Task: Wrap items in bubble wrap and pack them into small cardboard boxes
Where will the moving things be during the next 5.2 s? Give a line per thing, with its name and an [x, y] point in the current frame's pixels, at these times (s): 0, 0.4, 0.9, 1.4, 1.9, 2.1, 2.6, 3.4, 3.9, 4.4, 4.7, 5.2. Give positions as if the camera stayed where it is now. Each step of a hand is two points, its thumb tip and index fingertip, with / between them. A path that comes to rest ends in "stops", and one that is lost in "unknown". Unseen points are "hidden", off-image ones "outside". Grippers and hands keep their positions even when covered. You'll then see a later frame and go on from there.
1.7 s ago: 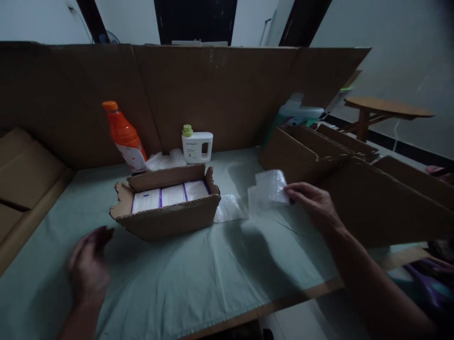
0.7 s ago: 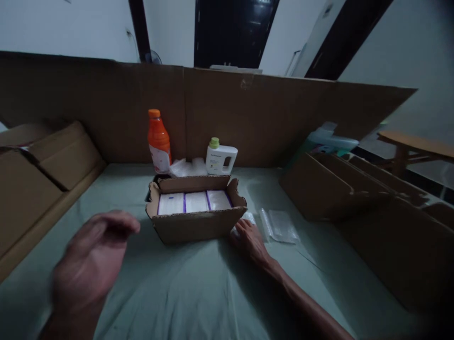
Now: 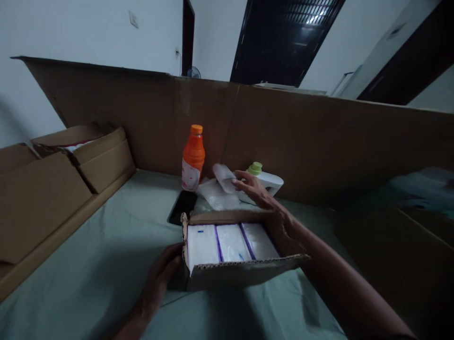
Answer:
cardboard box with tissue packs: [238, 250] [231, 253] [247, 276] [250, 279] [250, 279] [250, 279] [258, 248] stops
long bubble wrap sheet: [340, 311] [340, 311] [340, 311] [334, 307] outside outside outside outside outside [233, 339] outside [270, 217]
curled bubble wrap strip: [226, 178] [213, 183] stops
right hand: [235, 180]/[235, 176] [277, 248]/[266, 253] [312, 321]/[281, 288] [341, 325]/[340, 329] outside outside [282, 283]/[277, 263] outside outside/[300, 326] outside/[298, 319] outside [326, 239]/[309, 232]

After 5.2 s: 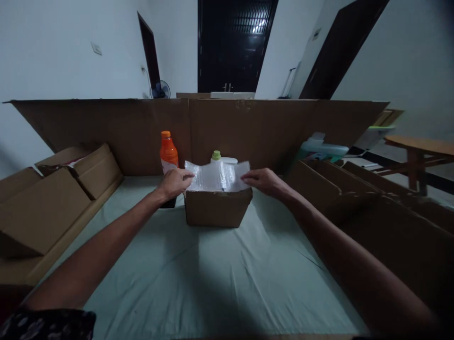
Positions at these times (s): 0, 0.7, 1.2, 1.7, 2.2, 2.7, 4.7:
cardboard box with tissue packs: [217, 202] [217, 202] [217, 202] [230, 209] [276, 234] [401, 276] hidden
long bubble wrap sheet: [217, 177] [216, 186] [216, 187] [229, 202] [276, 229] [414, 262] hidden
cardboard box with white carton: [39, 210] [39, 210] [39, 210] [39, 210] hidden hidden [106, 218]
left hand: [188, 181]/[193, 180] [192, 180]/[192, 185] [182, 192]/[179, 179] [204, 220]/[199, 211] [246, 239]/[239, 233] [356, 301]/[334, 253] [41, 252]/[43, 250]
right hand: [247, 180]/[241, 181] [242, 181]/[240, 186] [257, 185]/[255, 190] [249, 223]/[249, 216] [313, 269]/[323, 248] outside/[431, 329] [187, 265]/[180, 253]

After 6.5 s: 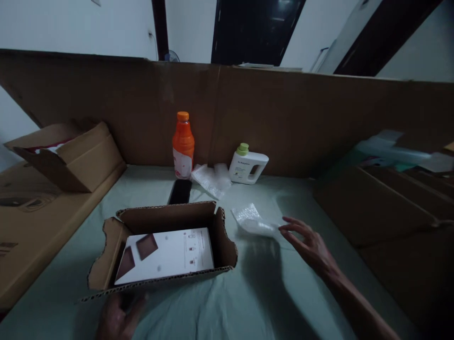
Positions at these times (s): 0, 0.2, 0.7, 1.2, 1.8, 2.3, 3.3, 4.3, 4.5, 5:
curled bubble wrap strip: [255, 223] [283, 225] [283, 225] [283, 225] [283, 225] [277, 222] [265, 296] [263, 323] [259, 317] outside
cardboard box with white carton: [165, 255] [161, 251] [241, 230] [232, 192] [223, 192] stops
left hand: [146, 287]/[140, 267] [145, 285]/[135, 263] [205, 281]/[199, 251] [196, 218]/[194, 202] [190, 216]/[189, 207] [188, 228]/[182, 213] [241, 318]/[245, 285] [234, 322]/[240, 301] [242, 333]/[246, 306] outside/[242, 331]
right hand: [280, 227]/[277, 229] [255, 254]/[246, 235] [259, 247]/[256, 242] [242, 219]/[244, 213] [240, 225]/[240, 209] [285, 238]/[278, 231] [274, 328]/[265, 305] outside/[272, 328] outside/[260, 325] outside/[265, 325]

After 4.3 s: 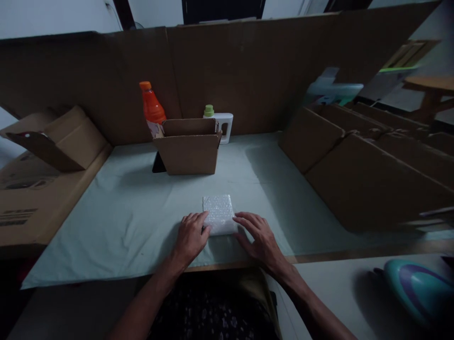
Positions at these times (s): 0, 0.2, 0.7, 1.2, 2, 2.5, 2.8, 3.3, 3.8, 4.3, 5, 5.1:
curled bubble wrap strip: [219, 214] [218, 213] [218, 226] [216, 216] [220, 186] [214, 117] [215, 130] stops
left hand: [206, 225]/[211, 214] [211, 229]/[213, 214] [211, 235]/[211, 228] [204, 226]/[199, 211] [201, 195]/[202, 189] [207, 200]/[213, 195] [207, 201]/[214, 196] [206, 199]/[214, 196] [176, 175]/[176, 169] [173, 162]/[164, 152] [173, 165]/[166, 156] [173, 165]/[166, 156]
right hand: [236, 231]/[228, 220] [233, 231]/[223, 223] [231, 228]/[226, 222] [227, 225]/[222, 220] [230, 184]/[230, 186] [222, 109]/[222, 113] [216, 122]/[218, 125] [214, 131]/[215, 137] [230, 126]/[230, 129] [220, 146]/[219, 129] [214, 145]/[212, 131] [219, 142]/[218, 129]

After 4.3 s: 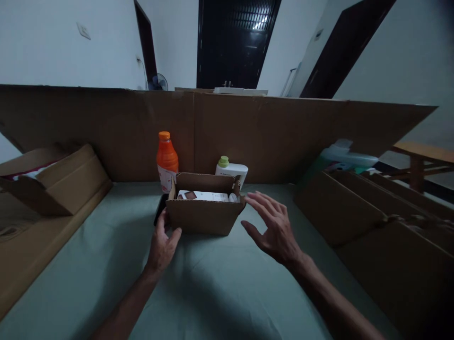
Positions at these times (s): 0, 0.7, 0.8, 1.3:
curled bubble wrap strip: [233, 197] [233, 197] [233, 197] [242, 201]
cardboard box with white carton: [205, 206] [204, 206] [204, 207] [216, 208]
left hand: [179, 226]/[169, 208] [178, 228]/[170, 212] [178, 227]/[170, 211] [194, 230]/[189, 212]
right hand: [240, 219]/[240, 199] [234, 218]/[231, 198] [240, 216]/[238, 199] [237, 227]/[236, 220]

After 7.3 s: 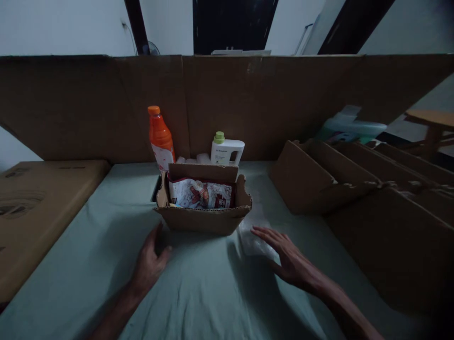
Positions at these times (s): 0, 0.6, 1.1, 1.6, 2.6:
clear bubble wrap strip: [254, 231] [242, 260] [242, 260] [243, 270] [241, 276]
left hand: [169, 241]/[163, 223] [227, 311]/[239, 290] [226, 286]/[230, 266] [226, 279]/[232, 264] [234, 280]/[240, 270]
right hand: [264, 251]/[248, 229] [248, 297]/[239, 300] [249, 304]/[240, 294] [258, 305]/[251, 286] [244, 283]/[244, 261]

